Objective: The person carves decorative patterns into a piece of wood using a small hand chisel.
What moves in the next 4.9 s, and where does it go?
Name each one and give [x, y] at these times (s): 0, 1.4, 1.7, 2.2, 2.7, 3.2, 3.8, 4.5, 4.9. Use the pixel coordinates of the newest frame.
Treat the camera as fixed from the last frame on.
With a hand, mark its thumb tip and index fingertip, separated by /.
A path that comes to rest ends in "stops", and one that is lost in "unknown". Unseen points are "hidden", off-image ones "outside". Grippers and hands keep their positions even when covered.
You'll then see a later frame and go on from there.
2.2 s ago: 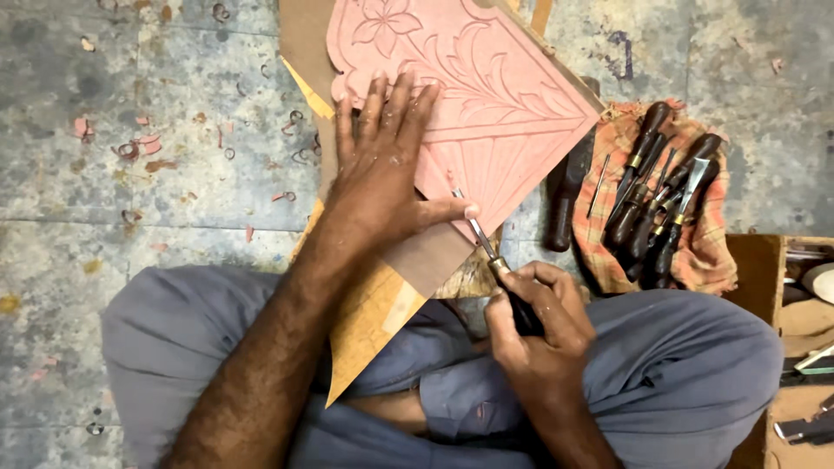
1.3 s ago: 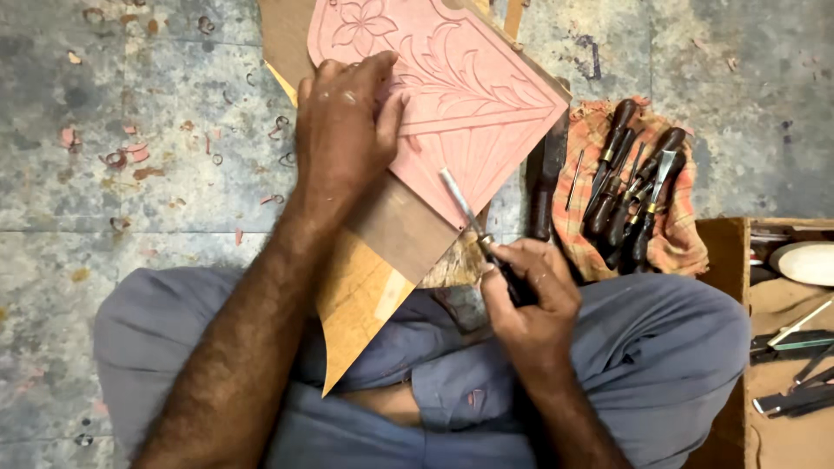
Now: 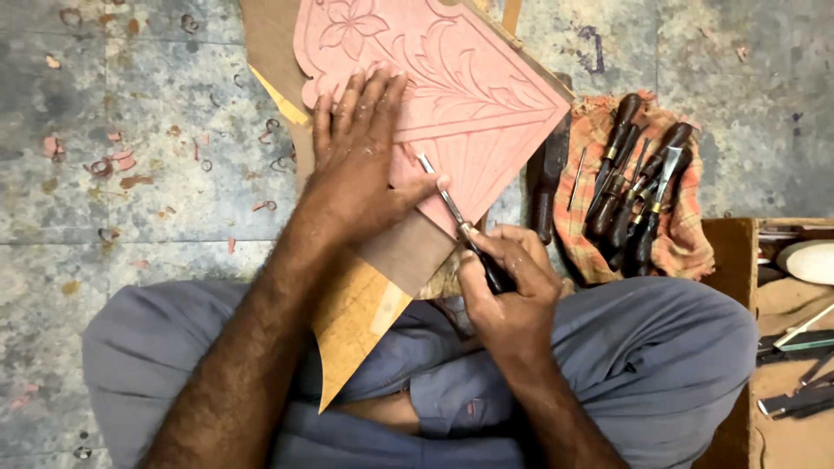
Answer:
small chisel with dark handle: [465, 229] [465, 234] [458, 240] [460, 238] [464, 234] [463, 229] [456, 214] [509, 207] [467, 242]
left hand: [447, 190]/[402, 73] [425, 161]/[380, 61] [436, 210]/[382, 73] [439, 205]/[388, 72] [444, 202]/[395, 68] [442, 195]/[395, 71] [441, 193]/[398, 70] [433, 181]/[403, 93] [448, 203]/[388, 70]
right hand: [472, 259]/[478, 236] [475, 261]/[481, 240] [465, 268]/[471, 246] [468, 265]/[473, 244] [471, 262]/[477, 241] [471, 257]/[476, 234] [468, 242]/[473, 222] [511, 238]/[522, 217] [475, 270]/[482, 249]

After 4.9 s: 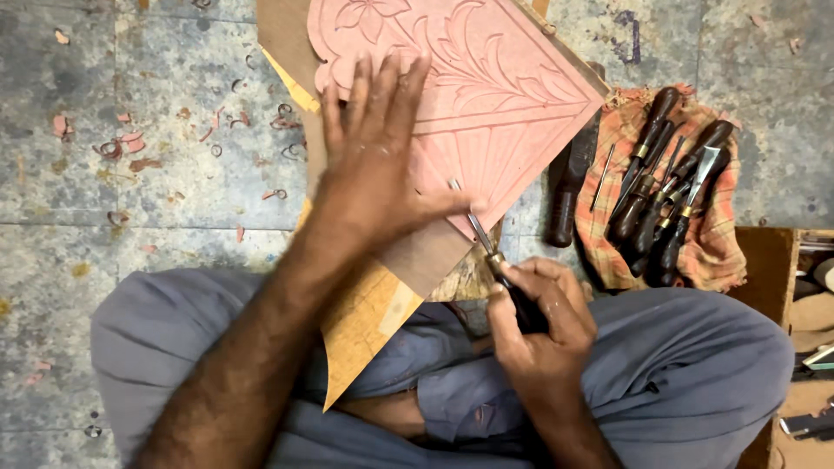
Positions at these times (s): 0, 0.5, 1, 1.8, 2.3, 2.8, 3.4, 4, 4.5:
small chisel with dark handle: [494, 258] [495, 266] [496, 263] [484, 244] [484, 242] [485, 239] [482, 229] [475, 221] [484, 228]
left hand: [474, 211]/[415, 57] [475, 217]/[410, 64] [473, 215]/[408, 67] [469, 199]/[407, 63] [470, 198]/[408, 60] [467, 189]/[409, 57] [461, 173]/[408, 56] [462, 170]/[415, 57] [471, 179]/[417, 55]
right hand: [500, 289]/[510, 268] [502, 297]/[511, 275] [502, 294]/[509, 272] [492, 277]/[502, 254] [493, 273]/[503, 253] [494, 268]/[501, 247] [487, 255]/[493, 233] [482, 254]/[489, 232] [492, 260]/[499, 236]

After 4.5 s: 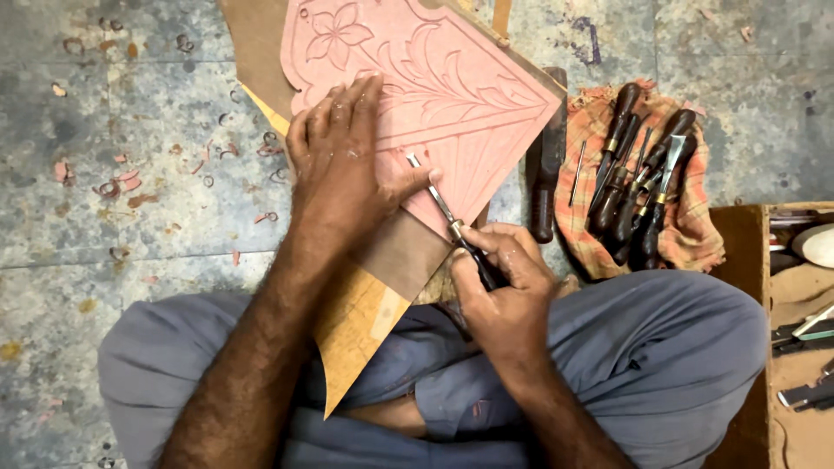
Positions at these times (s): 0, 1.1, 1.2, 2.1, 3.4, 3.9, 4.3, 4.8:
small chisel with dark handle: [455, 227] [462, 236] [460, 230] [454, 222] [465, 239] [467, 242] [464, 237] [463, 233]
left hand: [439, 183]/[374, 75] [443, 196]/[369, 77] [443, 190]/[372, 74] [433, 175]/[363, 72] [387, 133]/[355, 65] [447, 201]/[372, 72] [444, 196]/[368, 72] [441, 197]/[368, 77]
right hand: [466, 256]/[469, 233] [469, 263]/[474, 245] [468, 257]/[473, 236] [461, 245]/[465, 224] [477, 269]/[481, 249] [475, 265]/[480, 244] stops

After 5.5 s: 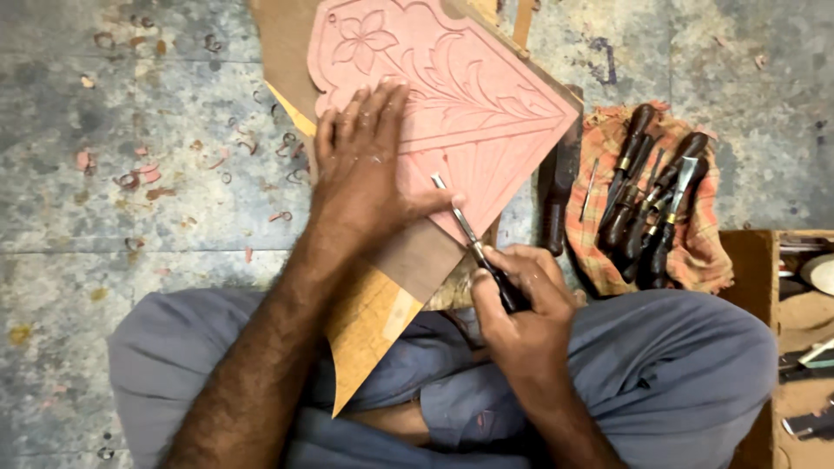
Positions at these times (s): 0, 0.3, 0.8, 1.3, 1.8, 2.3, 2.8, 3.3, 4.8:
small chisel with dark handle: [476, 245] [474, 238] [476, 232] [476, 236] [489, 252] [472, 241] [466, 233] [491, 236] [475, 222]
left hand: [458, 205]/[399, 83] [460, 196]/[402, 82] [456, 186]/[404, 81] [456, 190]/[404, 79] [402, 125]/[385, 61] [461, 209]/[397, 74] [449, 197]/[395, 76] [423, 148]/[391, 72] [452, 200]/[393, 76]
right hand: [484, 272]/[489, 251] [482, 267]/[486, 245] [483, 260]/[488, 240] [482, 262]/[489, 243] [497, 280]/[502, 256] [483, 271]/[487, 248] [475, 260]/[479, 236] [499, 264]/[505, 241] [486, 248]/[491, 225]

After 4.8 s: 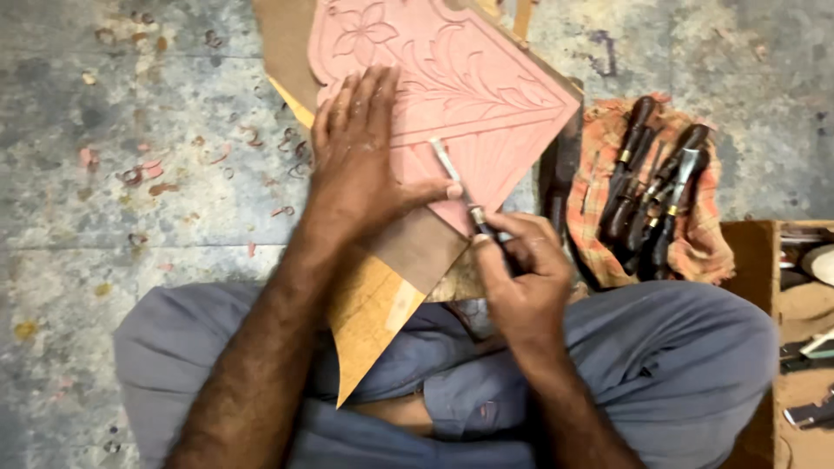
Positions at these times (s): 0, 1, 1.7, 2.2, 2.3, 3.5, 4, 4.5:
small chisel with dark handle: [474, 212] [471, 236] [467, 221] [471, 235] [465, 232] [468, 254] [465, 237] [473, 244]
left hand: [452, 191]/[389, 65] [455, 197]/[393, 84] [444, 203]/[378, 83] [419, 155]/[380, 76] [437, 186]/[382, 78] [440, 216]/[377, 89] [446, 194]/[390, 87] [453, 204]/[392, 82]
right hand: [486, 238]/[491, 215] [483, 261]/[485, 238] [483, 245]/[483, 223] [482, 262]/[485, 238] [477, 256]/[479, 232] [472, 276]/[477, 256] [473, 264]/[476, 244] [482, 269]/[484, 248]

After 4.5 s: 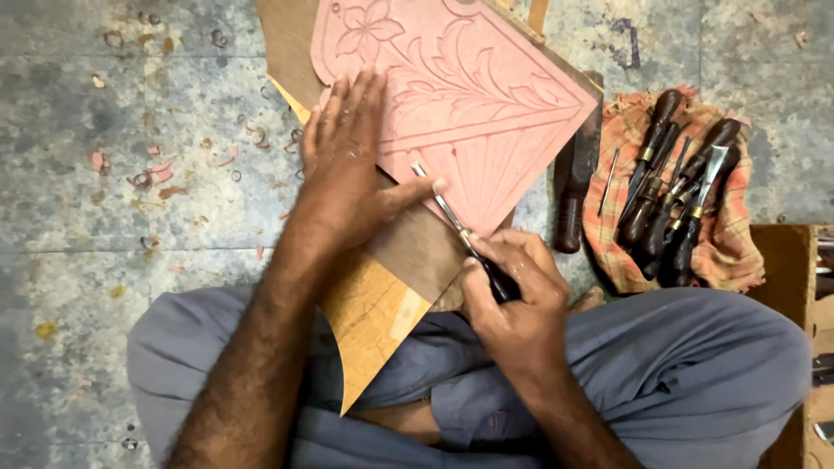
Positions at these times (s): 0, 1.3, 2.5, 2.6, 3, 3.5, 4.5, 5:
small chisel with dark handle: [467, 238] [478, 251] [473, 262] [472, 254] [468, 247] [499, 271] [472, 260] [488, 242]
left hand: [446, 197]/[378, 72] [383, 139]/[356, 77] [439, 217]/[373, 93] [440, 215]/[376, 92] [439, 204]/[383, 88] [378, 138]/[359, 84] [446, 215]/[380, 97] [404, 178]/[361, 93]
right hand: [477, 264]/[478, 242] [492, 277]/[495, 254] [484, 283]/[485, 259] [482, 283]/[483, 260] [477, 273]/[479, 248] [518, 298]/[518, 272] [482, 284]/[482, 261] [503, 272]/[503, 247]

